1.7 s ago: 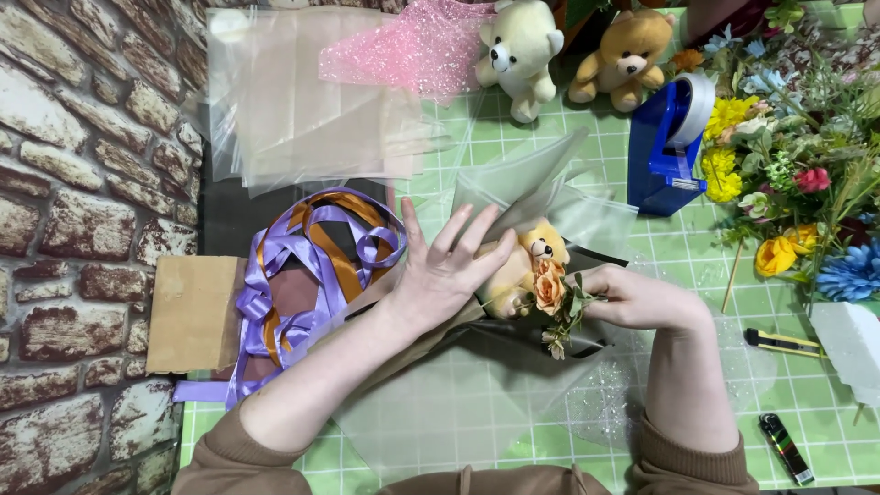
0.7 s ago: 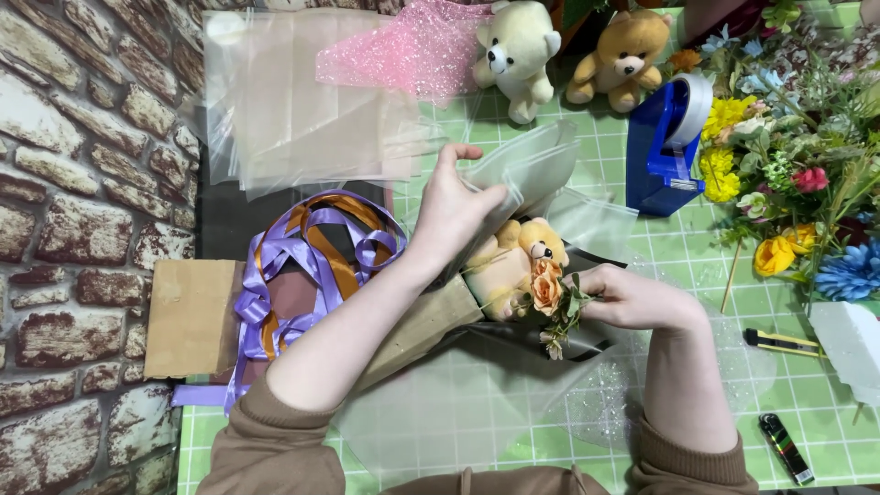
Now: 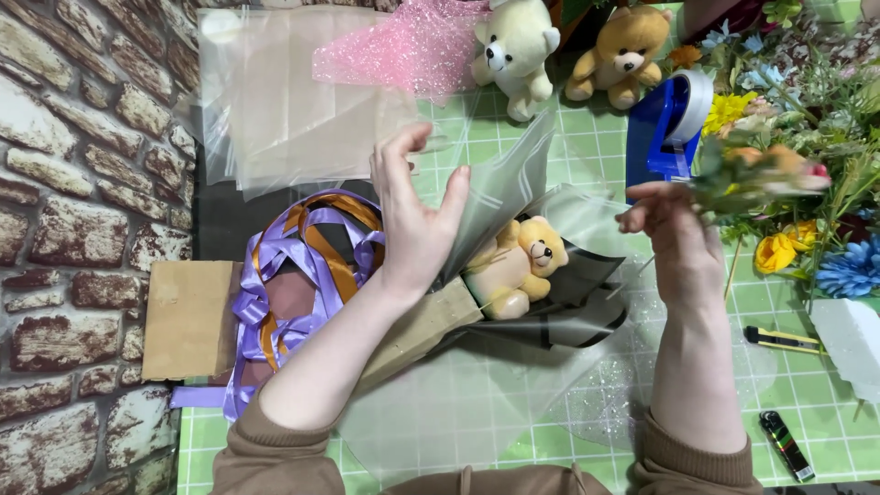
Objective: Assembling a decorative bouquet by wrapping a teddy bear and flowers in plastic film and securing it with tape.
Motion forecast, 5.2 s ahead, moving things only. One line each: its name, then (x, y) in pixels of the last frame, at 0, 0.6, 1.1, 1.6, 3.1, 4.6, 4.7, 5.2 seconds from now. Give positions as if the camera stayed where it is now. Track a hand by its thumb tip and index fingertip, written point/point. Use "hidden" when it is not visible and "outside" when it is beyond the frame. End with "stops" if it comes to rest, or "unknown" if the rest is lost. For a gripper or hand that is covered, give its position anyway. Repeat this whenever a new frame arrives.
wrapped teddy bear bouquet: (495, 279) (495, 279) (495, 279) (463, 278) (479, 293) (466, 292) stops
peach rose sprig: (756, 172) (698, 204) (673, 225) (657, 258) (604, 231) (580, 247) (575, 247) (563, 268)
left hand: (459, 170)/(428, 134) (556, 287)/(558, 297) (532, 274)/(526, 275) (483, 292)/(472, 277) (451, 346)/(430, 277) (450, 347)/(431, 276) (449, 347)/(430, 276) (457, 345)/(425, 275)
right hand: (680, 198)/(635, 196) (640, 227)/(597, 212) (613, 269)/(620, 266) (554, 251)/(535, 266) (509, 259)/(510, 274) (483, 269)/(482, 283) (476, 273)/(478, 286) (564, 313)/(568, 224)

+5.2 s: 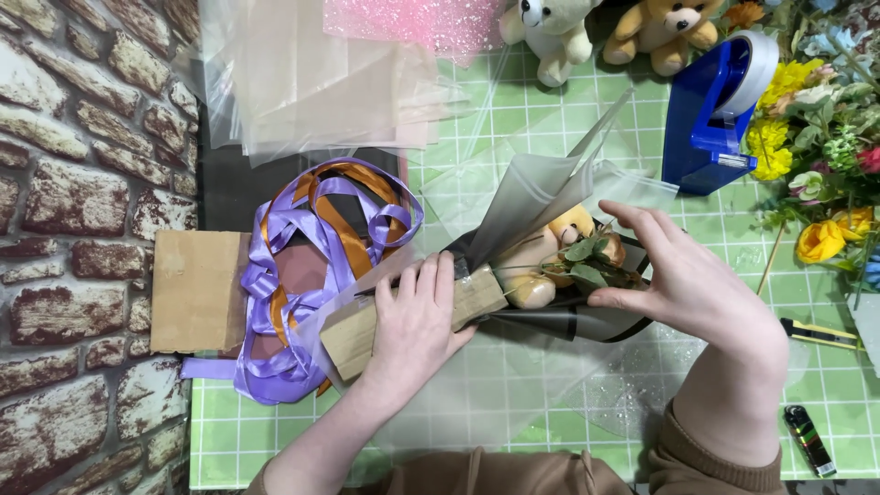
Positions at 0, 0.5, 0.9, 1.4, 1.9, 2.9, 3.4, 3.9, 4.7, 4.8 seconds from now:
peach rose sprig: (594, 253) (577, 244) (571, 243) (564, 232) (563, 244) (539, 271) (549, 243) (548, 256) (545, 250) (542, 244)
right hand: (592, 301)/(602, 204) (569, 260)/(579, 220) (558, 262)/(560, 231) (547, 268)/(574, 203) (553, 275)/(567, 226) (536, 271)/(528, 257) (526, 273)/(557, 228) (539, 295)/(553, 233) (527, 265)/(550, 241) (526, 262)/(550, 236)

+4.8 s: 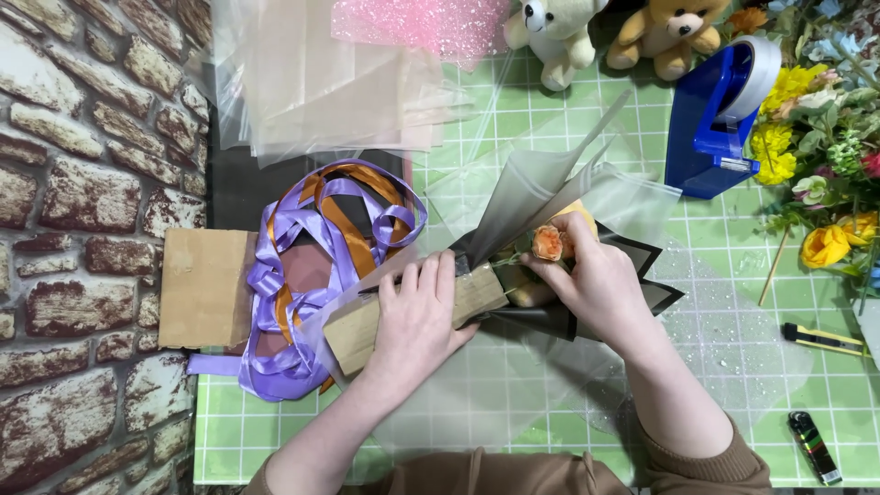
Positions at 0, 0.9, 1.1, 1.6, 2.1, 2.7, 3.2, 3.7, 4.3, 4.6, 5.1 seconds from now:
peach rose sprig: (545, 245) (536, 279) (535, 277) (532, 273) (519, 277) (521, 282) (521, 275) (535, 259) (538, 257) (536, 254) (536, 263)
right hand: (529, 262)/(553, 236) (547, 269)/(547, 277) (542, 264)/(538, 267) (532, 269)/(522, 258) (514, 272)/(503, 262) (549, 300)/(550, 302) (517, 279)/(525, 249) (526, 277)/(526, 229) (530, 270)/(547, 237) (539, 277)/(549, 242) (545, 286)/(553, 256)

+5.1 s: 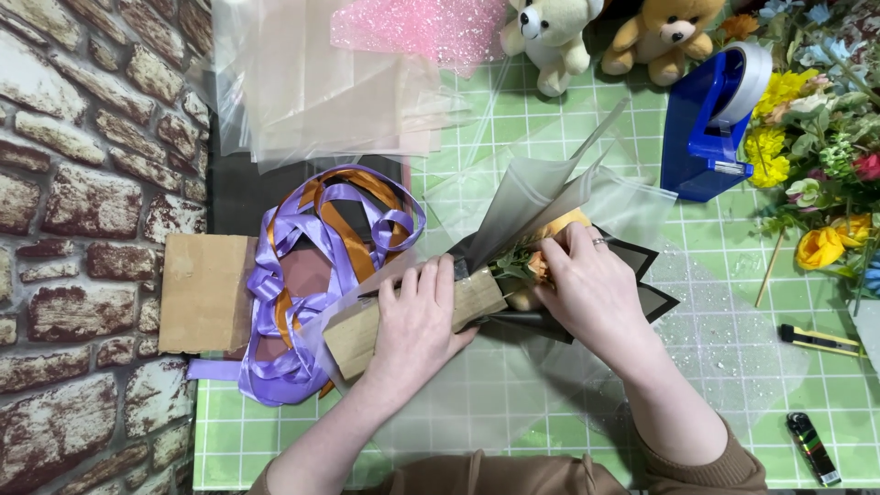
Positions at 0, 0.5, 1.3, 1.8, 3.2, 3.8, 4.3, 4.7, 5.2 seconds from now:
peach rose sprig: (533, 267) (533, 266) (538, 256) (547, 248) (591, 238) stops
blue flower sprig: (872, 278) (872, 278) (872, 278) (872, 278) (872, 278) (872, 278) (872, 278) (872, 278) outside
leafy sprig with pink buds: (806, 194) (806, 194) (806, 194) (806, 194) (805, 160) (857, 119) hidden hidden hidden
right hand: (542, 289)/(550, 259) (544, 287)/(541, 247) (562, 261)/(569, 248) (550, 241)/(544, 223) (842, 182)/outside (823, 181)/(868, 152) outside outside outside

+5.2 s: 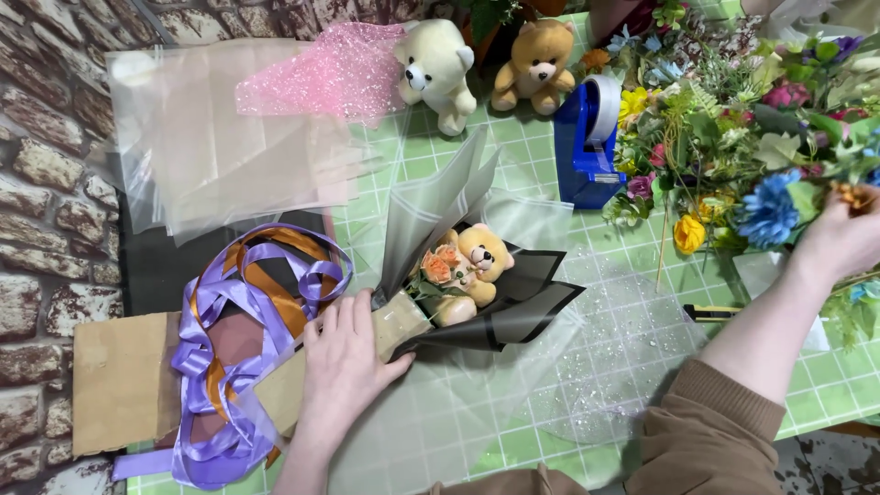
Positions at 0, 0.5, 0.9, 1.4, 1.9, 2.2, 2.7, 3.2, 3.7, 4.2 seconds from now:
wrapped teddy bear bouquet: (421, 302) (421, 303) (420, 303) (419, 305) (419, 305) (423, 305) (425, 301) (421, 300) (388, 283) (374, 279)
orange flower sprig: (853, 197) (806, 194) (748, 192) (748, 192) (748, 192) (748, 192) (748, 192) (741, 188) outside (571, 158)
orange flower sprig: hidden hidden (781, 182) (781, 182) (781, 182) (781, 182) (781, 182) (774, 182) outside (658, 123)
blue flower sprig: (771, 209) (774, 142) (708, 292) (708, 292) (708, 292) (704, 292) (869, 100) (877, 79) stops
blue flower sprig: (866, 144) (837, 103) (795, 136) (795, 136) (795, 136) (795, 136) (795, 136) (795, 136) (795, 136) hidden
left hand: (411, 356)/(365, 295) (410, 356)/(364, 294) (410, 356)/(363, 294) (409, 358)/(362, 294) (410, 358)/(361, 294) (413, 358)/(364, 293) (413, 356)/(364, 291) (412, 355)/(364, 292) (393, 340)/(329, 274) (478, 289)/(493, 266)
right hand: (839, 187)/(859, 192) (826, 163)/(872, 124) (815, 211)/(816, 182) (784, 221)/(822, 196) (839, 210)/(835, 190) (748, 283)/(728, 271) (873, 161)/(874, 155) (737, 223)/(776, 208) outside (583, 220)/(565, 208)

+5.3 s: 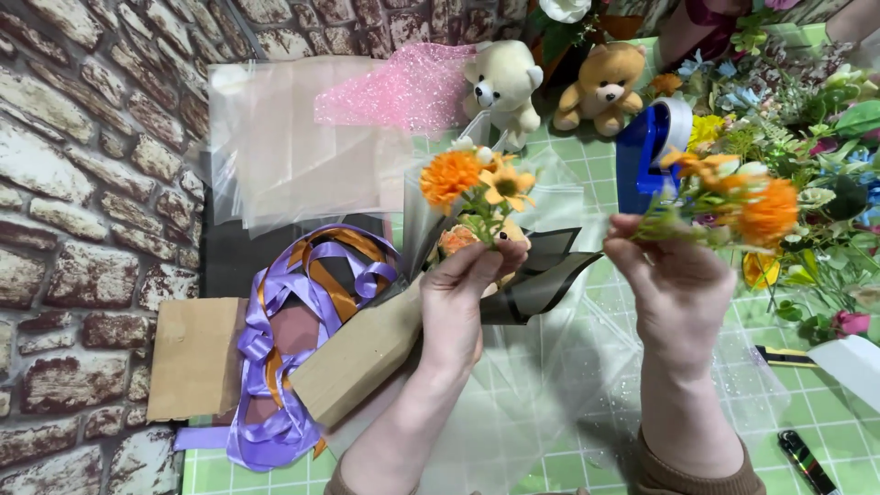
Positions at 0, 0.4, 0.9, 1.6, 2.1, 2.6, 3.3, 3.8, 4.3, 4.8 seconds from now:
orange flower sprig: (474, 186) (541, 278) (563, 295) (570, 257) (539, 256) (557, 259) (568, 228) (579, 271) (571, 256) (585, 227)
orange flower sprig: (736, 199) (642, 288) (660, 302) (670, 311) (630, 267) (641, 271) (641, 281) (665, 279) (656, 269) (660, 264)
left hand: (498, 251)/(509, 244) (528, 291)/(534, 306) (534, 295)/(543, 299) (543, 299)/(551, 313) (534, 285)/(552, 298) (533, 283)/(557, 293) (545, 289)/(553, 297) (549, 297)/(565, 308) (558, 295)/(571, 312) (551, 291)/(562, 293)
right hand: (610, 245)/(627, 224) (576, 301)/(596, 244) (604, 302)/(603, 254) (568, 308)/(582, 275) (580, 278)/(591, 279) (570, 271)/(592, 261) (553, 269)/(593, 242) (556, 270)/(591, 244) (558, 273)/(588, 247) (551, 278)/(577, 254)

